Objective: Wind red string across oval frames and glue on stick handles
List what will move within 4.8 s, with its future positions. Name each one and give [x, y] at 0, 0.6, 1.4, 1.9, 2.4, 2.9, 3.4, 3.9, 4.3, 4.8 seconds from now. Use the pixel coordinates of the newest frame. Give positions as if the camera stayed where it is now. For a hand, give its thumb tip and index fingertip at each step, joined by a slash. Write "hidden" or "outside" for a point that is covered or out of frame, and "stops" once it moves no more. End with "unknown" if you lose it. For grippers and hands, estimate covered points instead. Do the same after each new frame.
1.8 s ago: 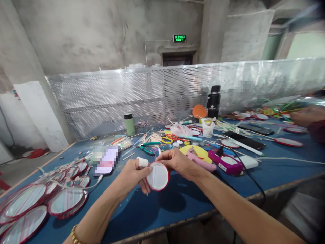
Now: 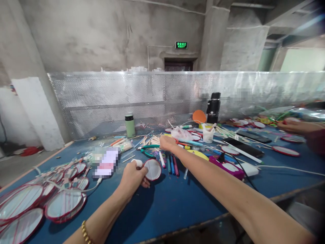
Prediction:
small red-rimmed oval frame: [152, 169] [156, 163] [156, 167] [154, 166] [154, 167] [155, 169] [159, 182] [157, 177] [156, 174] [149, 163]
left hand: [149, 170]/[146, 173] [153, 160]/[153, 161] [153, 163]/[153, 162] [151, 162]/[149, 161] [152, 164]/[152, 163] [153, 164]/[152, 163] [157, 173]/[156, 172] [157, 170]/[156, 172] [155, 168]/[153, 169] [147, 160]/[144, 165]
right hand: [158, 145]/[160, 142] [149, 162]/[150, 162] [150, 162]/[150, 157] [150, 163]/[149, 163] [152, 161]/[153, 159] [151, 163]/[152, 164] [157, 160]/[156, 162] [168, 152]/[171, 158] [162, 149]/[158, 156] [155, 154]/[153, 141]

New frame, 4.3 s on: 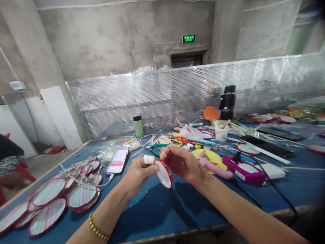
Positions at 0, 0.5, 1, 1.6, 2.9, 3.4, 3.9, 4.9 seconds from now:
small red-rimmed oval frame: [164, 173] [157, 162] [157, 168] [155, 161] [155, 159] [150, 157] [152, 159] [156, 163]
left hand: [162, 167]/[161, 168] [155, 159]/[152, 164] [154, 164]/[153, 167] [150, 157]/[149, 162] [150, 157]/[150, 162] [146, 153]/[145, 161] [148, 156]/[146, 163] [152, 159]/[148, 167]
right hand: [169, 148]/[166, 156] [163, 154]/[160, 140] [157, 178]/[153, 155] [151, 169]/[149, 164] [151, 167]/[148, 162] [154, 178]/[148, 169] [156, 176]/[147, 163] [162, 159]/[157, 153]

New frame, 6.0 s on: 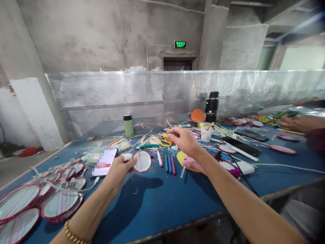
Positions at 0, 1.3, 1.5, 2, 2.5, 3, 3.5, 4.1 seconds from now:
small red-rimmed oval frame: [142, 161] [144, 164] [144, 160] [139, 156] [138, 158] [139, 158] [147, 164] [150, 168]
left hand: [140, 160]/[137, 166] [143, 162]/[141, 165] [142, 160]/[141, 160] [140, 155]/[139, 155] [138, 157]/[137, 158] [138, 157]/[137, 160] [146, 162]/[147, 162] [149, 165]/[148, 165]
right hand: [167, 136]/[165, 137] [168, 145]/[167, 146] [155, 150]/[155, 151] [150, 156]/[150, 156] [163, 146]/[161, 150] [162, 168]/[161, 171] [149, 166]/[151, 167] [151, 169]/[152, 170]

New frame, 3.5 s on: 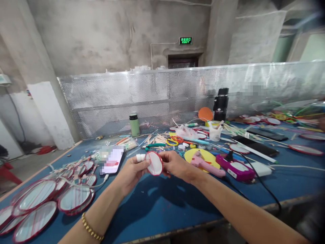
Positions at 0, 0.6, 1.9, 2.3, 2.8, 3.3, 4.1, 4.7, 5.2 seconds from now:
small red-rimmed oval frame: [154, 163] [157, 167] [152, 178] [153, 163] [156, 165] [156, 165] [148, 157] [149, 158] [151, 159]
left hand: [154, 161]/[154, 161] [156, 165]/[155, 164] [151, 168]/[153, 169] [153, 159]/[152, 163] [156, 161]/[153, 168] [155, 162]/[152, 168] [146, 155]/[145, 159] [147, 156]/[146, 161] [149, 157]/[148, 160]
right hand: [156, 165]/[158, 166] [158, 169]/[159, 169] [167, 171]/[156, 171] [160, 167]/[156, 148] [153, 175]/[151, 152] [153, 173]/[151, 162] [153, 167]/[152, 164] [154, 168]/[152, 164] [157, 169]/[153, 161]

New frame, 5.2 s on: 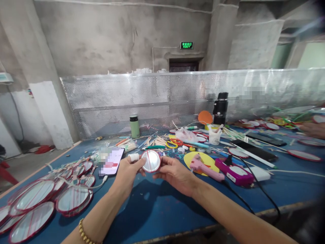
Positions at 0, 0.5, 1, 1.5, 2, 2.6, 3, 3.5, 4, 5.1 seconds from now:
small red-rimmed oval frame: [151, 161] [152, 162] [150, 167] [150, 166] [149, 165] [147, 163] [148, 164] [150, 174] [149, 178] [149, 178]
left hand: [149, 159]/[148, 162] [150, 160]/[148, 165] [150, 164]/[146, 167] [150, 164]/[147, 167] [150, 163]/[146, 166] [147, 162]/[145, 164] [148, 163]/[145, 165] [150, 167]/[145, 174] [145, 165]/[145, 159] [149, 167]/[150, 161]
right hand: [157, 171]/[153, 163] [169, 154]/[166, 149] [178, 145]/[175, 148] [170, 153]/[166, 154] [173, 144]/[170, 145] [168, 153]/[171, 151] [168, 147]/[166, 149] [167, 147]/[166, 149] [154, 167]/[152, 169] [174, 145]/[173, 145]

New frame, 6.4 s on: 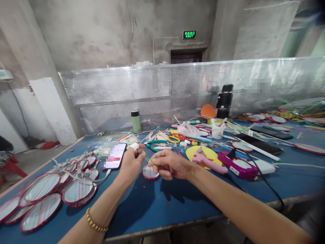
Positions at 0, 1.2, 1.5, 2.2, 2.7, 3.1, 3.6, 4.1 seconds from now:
small red-rimmed oval frame: [151, 171] [149, 170] [150, 161] [154, 164] [154, 167] [154, 167] [155, 169] [151, 164]
left hand: [146, 154]/[145, 147] [142, 167]/[144, 168] [141, 158]/[143, 158] [152, 159]/[155, 157] [149, 164]/[154, 162] [150, 164]/[154, 160] [152, 164]/[158, 158] [149, 159]/[154, 153]
right hand: [152, 163]/[151, 166] [158, 158]/[157, 162] [156, 159]/[156, 162] [156, 159]/[154, 161] [157, 164]/[156, 162] [155, 166]/[153, 163] [155, 169]/[165, 169] [152, 159]/[154, 166]

